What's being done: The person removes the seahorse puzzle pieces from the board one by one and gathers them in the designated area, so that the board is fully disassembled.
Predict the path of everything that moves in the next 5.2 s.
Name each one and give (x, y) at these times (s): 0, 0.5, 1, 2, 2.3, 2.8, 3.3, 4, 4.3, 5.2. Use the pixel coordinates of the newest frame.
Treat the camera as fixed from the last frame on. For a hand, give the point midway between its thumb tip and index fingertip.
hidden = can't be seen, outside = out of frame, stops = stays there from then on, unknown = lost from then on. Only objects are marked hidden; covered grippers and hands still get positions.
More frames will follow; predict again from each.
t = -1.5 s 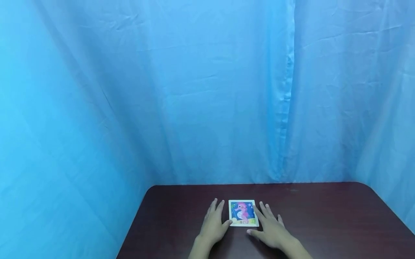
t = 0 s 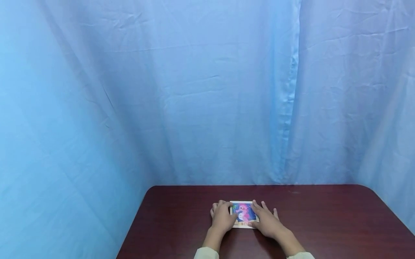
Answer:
blue-green corner puzzle piece: (236, 207) (236, 207) (236, 207) (236, 206) (236, 204) (235, 204) (224, 204) (206, 206) (204, 205) (202, 208)
left hand: (238, 208) (239, 207) (238, 207) (239, 206) (240, 205) (238, 202) (226, 202) (209, 206) (206, 206) (205, 208)

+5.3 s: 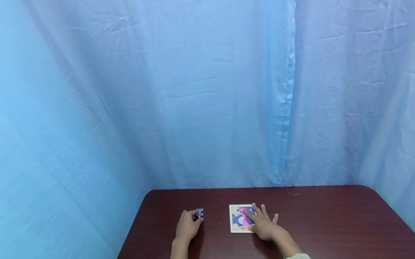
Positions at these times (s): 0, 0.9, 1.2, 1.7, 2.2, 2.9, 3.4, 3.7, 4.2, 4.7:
pink seahorse head puzzle piece: (243, 209) (243, 209) (243, 209) (243, 209) (243, 210) (242, 210) (238, 210) (233, 210) (223, 209) (215, 210)
left hand: (204, 212) (230, 211) (237, 212) (243, 213) (243, 212) (242, 209) (237, 208) (232, 207) (222, 206) (214, 208)

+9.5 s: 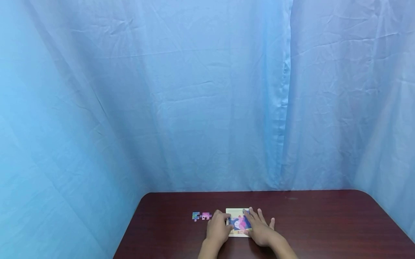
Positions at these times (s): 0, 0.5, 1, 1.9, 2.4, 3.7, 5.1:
blue and white edge puzzle piece: (233, 222) (233, 222) (232, 222) (232, 221) (230, 219) (206, 223) (194, 228)
left hand: (235, 219) (235, 219) (235, 219) (234, 217) (231, 214) (208, 216) (195, 220)

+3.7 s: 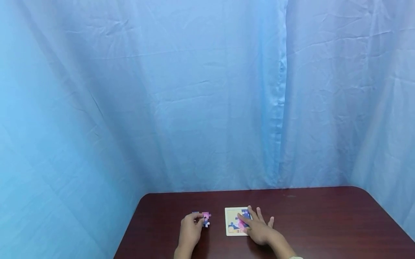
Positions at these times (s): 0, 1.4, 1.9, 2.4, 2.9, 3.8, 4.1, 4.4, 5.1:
blue and white edge puzzle piece: (206, 223) (193, 228) stops
left hand: (207, 216) (194, 221) (196, 221) (207, 219) (220, 221) (235, 225) stops

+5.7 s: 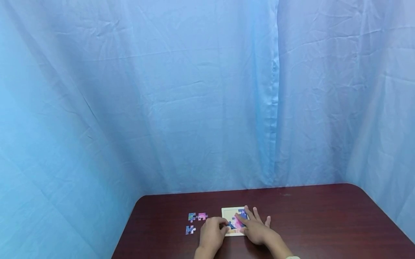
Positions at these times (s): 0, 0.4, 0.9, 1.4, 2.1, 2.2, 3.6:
yellow and blue corner puzzle piece: (230, 227) (227, 227) (224, 227) (218, 229) (208, 238) (206, 238) (190, 243)
left hand: (232, 225) (230, 224) (225, 224) (221, 225) (210, 233) (207, 234) (191, 238)

